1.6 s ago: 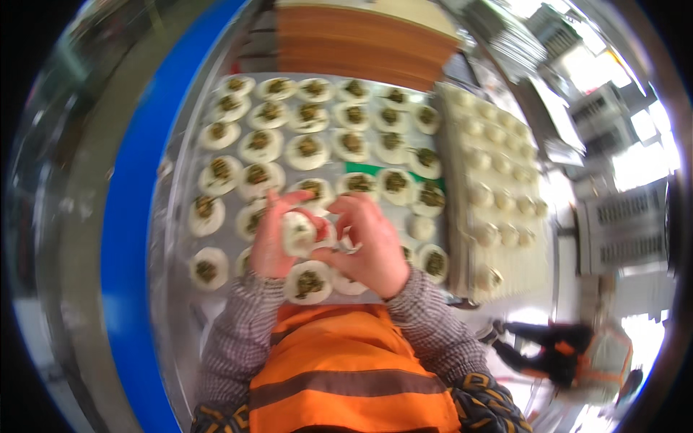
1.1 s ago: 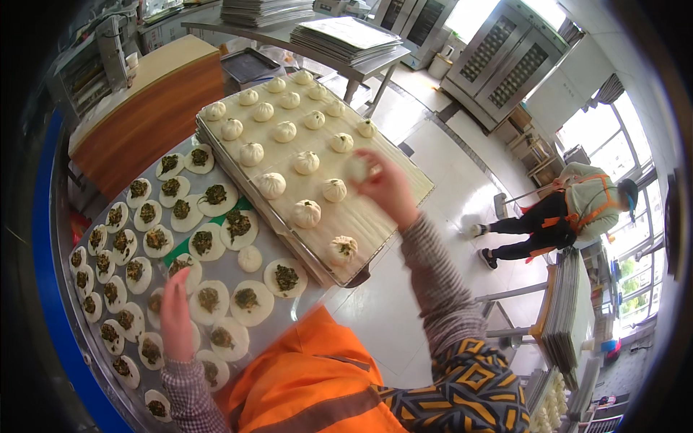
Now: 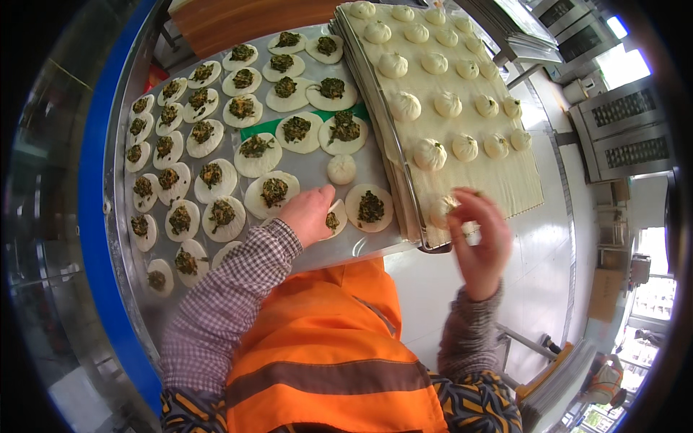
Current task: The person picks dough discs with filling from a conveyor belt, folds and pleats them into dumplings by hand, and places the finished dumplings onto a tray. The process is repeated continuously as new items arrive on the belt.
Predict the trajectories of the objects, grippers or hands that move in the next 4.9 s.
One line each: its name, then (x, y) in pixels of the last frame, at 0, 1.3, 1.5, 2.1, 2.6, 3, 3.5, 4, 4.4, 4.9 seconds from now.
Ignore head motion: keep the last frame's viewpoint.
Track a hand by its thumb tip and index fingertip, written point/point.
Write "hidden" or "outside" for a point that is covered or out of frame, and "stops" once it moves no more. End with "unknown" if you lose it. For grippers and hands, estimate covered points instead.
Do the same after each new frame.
pleated white dumpling: (341, 170) (341, 170) (341, 170) (341, 170) (341, 170) (341, 170) (341, 170) (341, 170) (344, 170) (481, 175)
dough wrapper with green filling: (330, 219) (194, 209) (193, 210) (191, 213) (196, 218) (198, 219) (194, 219) (191, 219) (199, 224) (230, 234)
left hand: (328, 227)/(323, 206) (181, 209)/(200, 193) unknown
right hand: (452, 217)/(459, 194) (350, 130)/(352, 126) (355, 132)/(358, 129) (355, 130)/(357, 127) (355, 166)/(356, 163) (359, 173)/(359, 166) (357, 172)/(358, 159) (354, 170)/(358, 164) (345, 184)/(353, 157) (469, 189)/(481, 163)

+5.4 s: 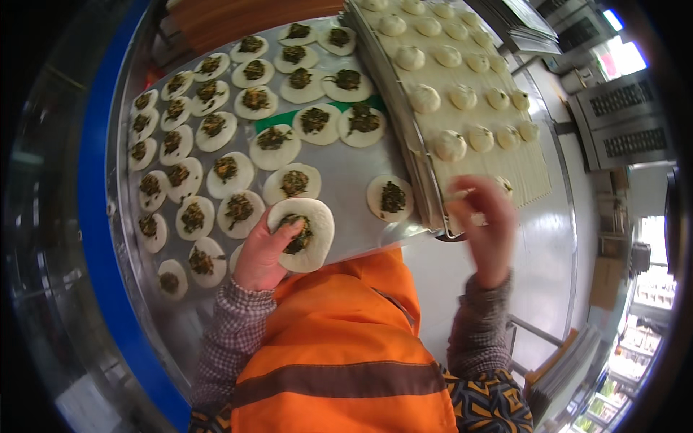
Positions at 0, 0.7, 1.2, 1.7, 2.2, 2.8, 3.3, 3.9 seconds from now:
dough wrapper with green filling: (300, 234) (272, 242) (273, 245) (277, 236) (276, 228) (278, 223) stops
left hand: (294, 224)/(297, 204) (280, 240)/(280, 222) (284, 238)/(290, 221) (281, 234)/(287, 211) (279, 228)/(286, 205) (279, 222)/(289, 204) (272, 215)/(284, 196) (274, 218)/(288, 201)
right hand: (449, 208)/(457, 187) (288, 228)/(284, 219) (282, 231)/(278, 221) (284, 223)/(284, 214) stops

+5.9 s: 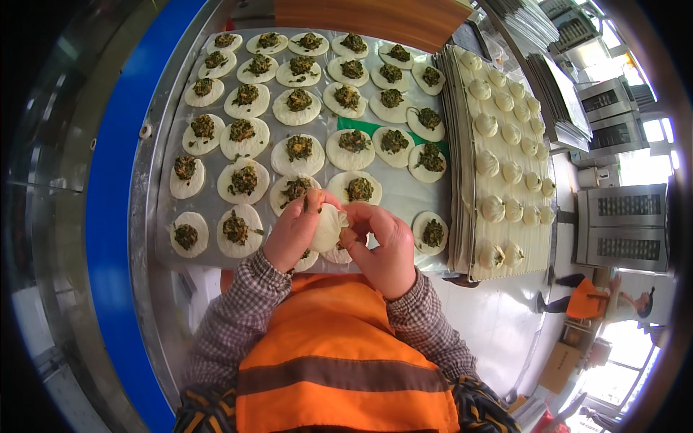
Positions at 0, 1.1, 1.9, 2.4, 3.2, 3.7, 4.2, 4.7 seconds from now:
dough wrapper with green filling: (328, 227) (322, 224) (309, 207) (299, 227) (408, 248) (537, 254) (531, 251) (531, 251)
dough wrapper with green filling: (431, 233) (431, 233) (431, 233) (431, 233) (431, 233) (431, 233) (416, 231) (410, 226)
left hand: (324, 192)/(339, 206) (311, 182)/(342, 206) (327, 206)/(314, 201) (285, 168)/(318, 208) (401, 180)/(424, 190) (418, 234)/(410, 209) (417, 241)/(408, 213) (415, 219)/(414, 209)
right hand: (348, 233)/(350, 218) (339, 234)/(343, 215) (339, 211)/(332, 198) (325, 224)/(321, 213) (392, 276)/(418, 227) (525, 255)/(536, 243) (521, 286)/(537, 276) (482, 270)/(493, 254)

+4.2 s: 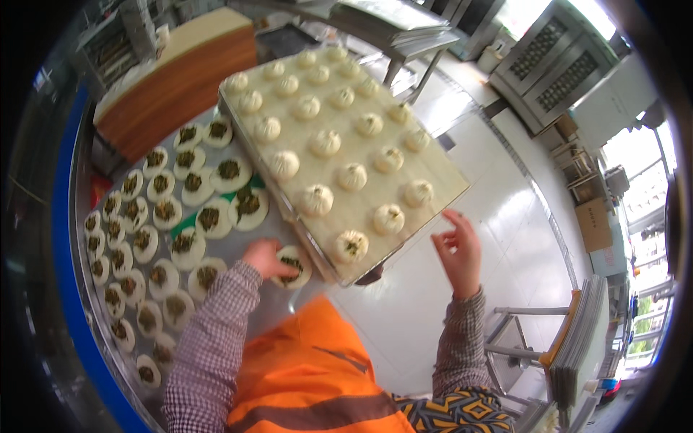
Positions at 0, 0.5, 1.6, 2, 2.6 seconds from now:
dough wrapper with green filling: (290, 267) (261, 277) (215, 330) (218, 321) (218, 318)
left hand: (295, 276)/(278, 256) (256, 270)/(260, 257) (225, 322)/(227, 306) (218, 324)/(222, 297) (217, 318)/(223, 294)
right hand: (434, 237)/(444, 213) (329, 277)/(324, 255) (218, 313)/(219, 307) (228, 301)/(229, 296) (232, 306)/(232, 301)

